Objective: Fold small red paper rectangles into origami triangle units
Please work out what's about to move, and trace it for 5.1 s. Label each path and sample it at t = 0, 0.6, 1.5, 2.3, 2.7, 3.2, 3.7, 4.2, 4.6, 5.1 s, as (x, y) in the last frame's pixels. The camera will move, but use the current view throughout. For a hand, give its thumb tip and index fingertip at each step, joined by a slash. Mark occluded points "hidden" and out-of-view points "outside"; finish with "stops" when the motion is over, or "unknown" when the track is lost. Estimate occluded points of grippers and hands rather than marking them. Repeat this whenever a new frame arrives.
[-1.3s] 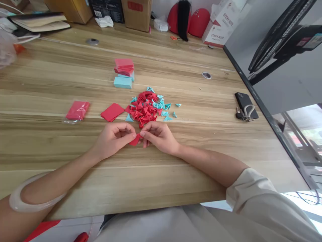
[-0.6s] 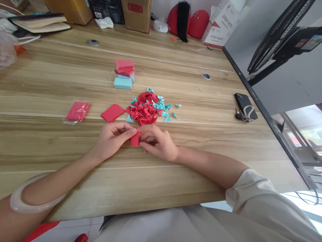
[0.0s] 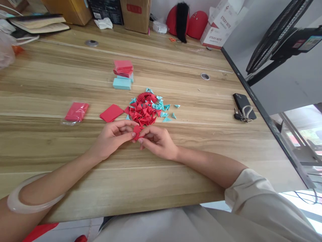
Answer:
left hand: (138, 134)/(138, 127) (141, 137)/(134, 131) (144, 142)/(135, 136) (140, 133)/(137, 133) (140, 131)/(136, 135) (141, 133)/(139, 133) (139, 132)/(140, 134) (138, 132)/(137, 134) (141, 134)/(138, 137) (141, 132)/(139, 136)
right hand: (138, 142)/(141, 141) (141, 132)/(146, 134) (139, 134)/(146, 137) (140, 131)/(145, 135) (139, 132)/(144, 136) (140, 131)/(146, 136) (139, 132)/(142, 136) (137, 137)/(141, 138) (137, 137)/(145, 140) (137, 137)/(141, 139)

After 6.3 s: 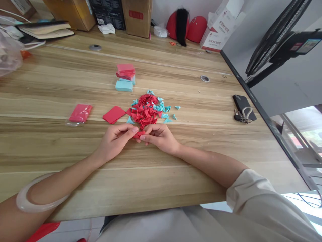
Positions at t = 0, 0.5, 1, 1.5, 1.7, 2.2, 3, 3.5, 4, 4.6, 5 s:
left hand: (139, 130)/(140, 138) (140, 130)/(140, 138) (141, 131)/(140, 139) (141, 133)/(140, 141) (142, 133)/(140, 141) (142, 133)/(140, 141) (142, 136)/(141, 139) stops
right hand: (140, 139)/(146, 141) (140, 138)/(145, 141) (140, 137)/(145, 141) (139, 139)/(145, 142) (139, 140)/(145, 143) (139, 140)/(145, 142) (141, 133)/(143, 137) (143, 131)/(144, 133) (142, 132)/(145, 134) (141, 134)/(145, 135) (140, 134)/(145, 136)

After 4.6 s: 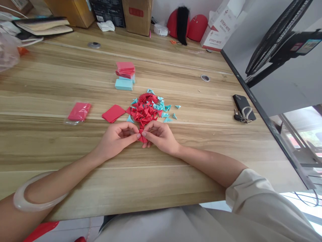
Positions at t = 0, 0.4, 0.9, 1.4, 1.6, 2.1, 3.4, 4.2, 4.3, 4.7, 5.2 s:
small red folded paper piece: (142, 137) (143, 139) (143, 140) (143, 141) (143, 141) (143, 143) (145, 145) (145, 145) (145, 146) (145, 148) (145, 148)
left hand: (144, 137)/(139, 136) (143, 137)/(139, 137) (143, 137)/(140, 137) (143, 139)/(140, 139) (143, 139)/(140, 139) (143, 141)/(140, 141) (143, 143)/(139, 144) (142, 142)/(138, 145) stops
right hand: (141, 133)/(145, 134) (140, 133)/(145, 135) (141, 134)/(144, 135) (140, 137)/(144, 138) (140, 137)/(144, 139) (139, 139)/(144, 140) (138, 139)/(145, 142) (138, 139)/(145, 142) (139, 139)/(145, 142) (139, 141)/(146, 143) (139, 142)/(146, 144)

